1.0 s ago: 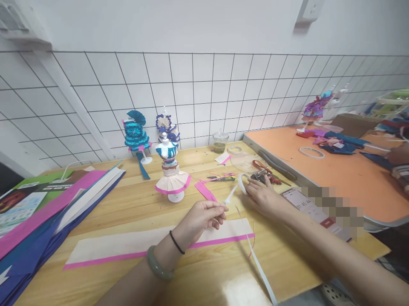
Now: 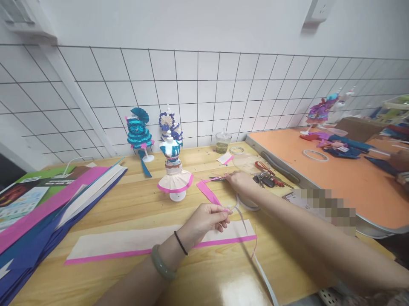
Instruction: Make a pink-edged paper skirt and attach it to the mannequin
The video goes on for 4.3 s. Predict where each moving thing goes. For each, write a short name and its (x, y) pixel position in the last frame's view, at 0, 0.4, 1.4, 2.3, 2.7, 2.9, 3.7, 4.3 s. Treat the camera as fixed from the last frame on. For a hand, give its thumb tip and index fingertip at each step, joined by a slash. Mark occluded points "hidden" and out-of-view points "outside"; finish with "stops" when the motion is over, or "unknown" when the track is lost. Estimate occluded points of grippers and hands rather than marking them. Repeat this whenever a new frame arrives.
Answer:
yellow and black thread snips: (219, 178) (219, 178) (255, 160) (266, 221) (253, 218) (254, 220) (247, 225) (258, 219)
left hand: (233, 215)/(233, 218) (237, 219)/(234, 221) (233, 212)/(232, 217) (233, 222)/(229, 228) (233, 226)/(228, 232) (235, 224)/(228, 235) (220, 214)/(218, 226) (219, 217)/(215, 227)
right hand: (232, 182)/(229, 183) (232, 176)/(224, 170) (260, 163)/(257, 168) (241, 221)/(242, 221) (240, 223)/(237, 227) (240, 224)/(236, 227) (235, 228)/(234, 232) (239, 217)/(236, 220)

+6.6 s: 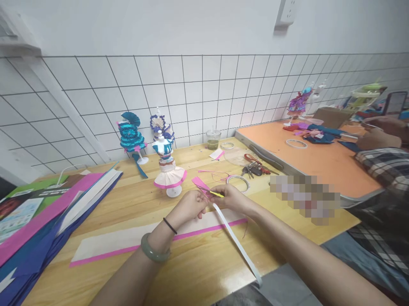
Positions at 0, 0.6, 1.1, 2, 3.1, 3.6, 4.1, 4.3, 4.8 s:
white double-sided tape roll: (238, 184) (238, 184) (238, 184) (238, 184) (238, 184) (238, 184) (236, 181) (241, 178) (242, 170)
yellow and black thread snips: (213, 193) (226, 182) (220, 229) (214, 213) (249, 205) (259, 209) (268, 213) (272, 214) (272, 214)
left hand: (209, 202)/(208, 205) (207, 202)/(204, 209) (209, 201)/(203, 209) (208, 201)/(202, 206) (194, 204)/(196, 202) (202, 197)/(196, 208) (204, 205)/(205, 205) (206, 212)/(208, 201) (205, 198)/(201, 210)
right hand: (210, 200)/(208, 201) (221, 188)/(220, 197) (217, 216)/(213, 230) (212, 204)/(211, 218) (252, 211)/(257, 224) (263, 215)/(264, 210) (235, 189)/(237, 195) (239, 183)/(240, 188) (244, 173)/(242, 176)

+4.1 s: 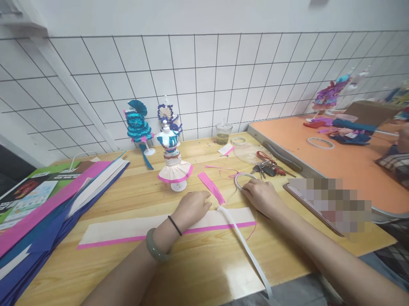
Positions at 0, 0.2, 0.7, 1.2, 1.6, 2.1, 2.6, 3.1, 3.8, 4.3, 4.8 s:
white double-sided tape roll: (246, 181) (252, 178) (255, 169) (246, 164) (248, 164) (267, 162) (281, 147) (297, 111) (281, 115) (300, 113) (323, 122)
left hand: (209, 204)/(210, 203) (210, 211)/(213, 199) (211, 196)/(206, 209) (209, 194)/(213, 187) (213, 190)/(219, 181) (238, 175)/(239, 162) (251, 192)/(272, 210) (227, 208)/(231, 213) (252, 184)/(263, 188) (265, 206)/(242, 195) (233, 213)/(231, 219)
right hand: (243, 189)/(245, 195) (249, 183)/(250, 189) (257, 174)/(254, 176) (256, 172)/(251, 172) (256, 171)/(251, 172) (268, 172)/(263, 173) (268, 158)/(263, 156) (272, 133)/(267, 130) (261, 130)/(258, 129) (272, 131)/(271, 131) (282, 145)/(284, 143)

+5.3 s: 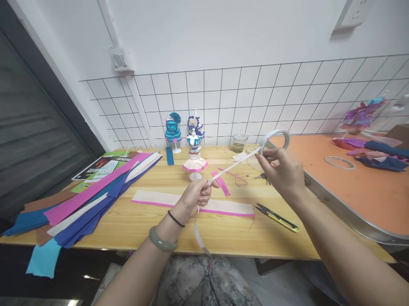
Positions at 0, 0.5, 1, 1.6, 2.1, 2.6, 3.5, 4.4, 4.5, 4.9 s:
white double-sided tape roll: (275, 145) (265, 149) (252, 148) (266, 152) (249, 179) (241, 186) (237, 191) stops
left hand: (212, 184)/(217, 186) (218, 187)/(216, 188) (209, 178)/(208, 188) (211, 183)/(214, 187) (196, 191)/(197, 193) (197, 194)/(197, 196) (194, 195)/(188, 191) (173, 178)/(172, 169) stops
right hand: (259, 157)/(263, 156) (252, 159)/(255, 158) (241, 159)/(243, 158) (249, 161)/(250, 157) (233, 182)/(234, 182) (241, 191)/(237, 188) (209, 196)/(209, 200) (212, 192)/(210, 194) stops

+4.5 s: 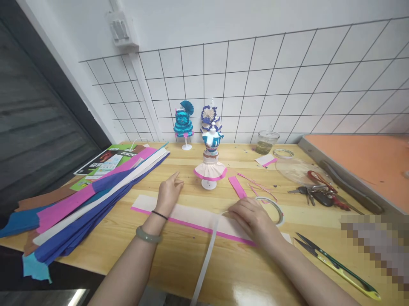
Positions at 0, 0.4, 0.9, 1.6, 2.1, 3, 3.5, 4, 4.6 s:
white double-sided tape roll: (268, 212) (268, 212) (268, 212) (258, 205) (250, 200) (236, 188) (232, 186) stops
short pink paper scrap: (237, 187) (237, 187) (237, 187) (237, 187) (239, 195) (220, 191) stops
left hand: (181, 183)/(181, 172) (179, 185)/(179, 174) (225, 221)/(221, 206) (211, 195)/(215, 197) (211, 167)/(209, 172) (210, 158)/(209, 162) stops
right hand: (233, 213)/(229, 214) (231, 212)/(228, 213) (229, 213)/(226, 212) (229, 194)/(225, 195) (227, 169)/(224, 172) (222, 157)/(223, 160) (220, 159)/(219, 155) stops

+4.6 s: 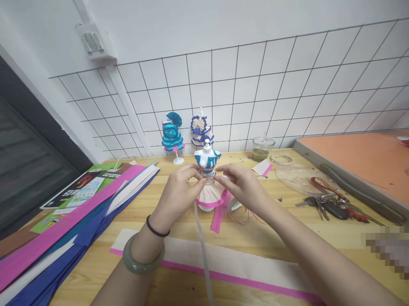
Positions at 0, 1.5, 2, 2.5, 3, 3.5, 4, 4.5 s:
white double-sided tape roll: (236, 206) (236, 207) (236, 211) (239, 219) (241, 224) (240, 230) (230, 221) (231, 222)
mini mannequin with pink-edged skirt: (208, 176) (206, 184) (206, 188) (207, 196) (213, 203) (216, 193) (221, 182) (222, 177)
short pink paper scrap: (220, 213) (218, 223) (217, 228) (225, 207) (222, 217) (219, 227) (226, 220) (230, 221)
left hand: (204, 179)/(206, 185) (201, 183)/(201, 187) (201, 189)/(198, 194) (201, 195)/(197, 197) (205, 201)/(202, 203) (204, 186)/(202, 190) (226, 207)/(218, 216) (216, 192)/(220, 173)
right hand: (217, 177)/(216, 172) (219, 184)/(213, 185) (220, 190)/(214, 190) (220, 196)/(218, 199) (222, 210)/(215, 191) (219, 199)/(213, 185) (221, 186)/(221, 177) (220, 185)/(218, 174)

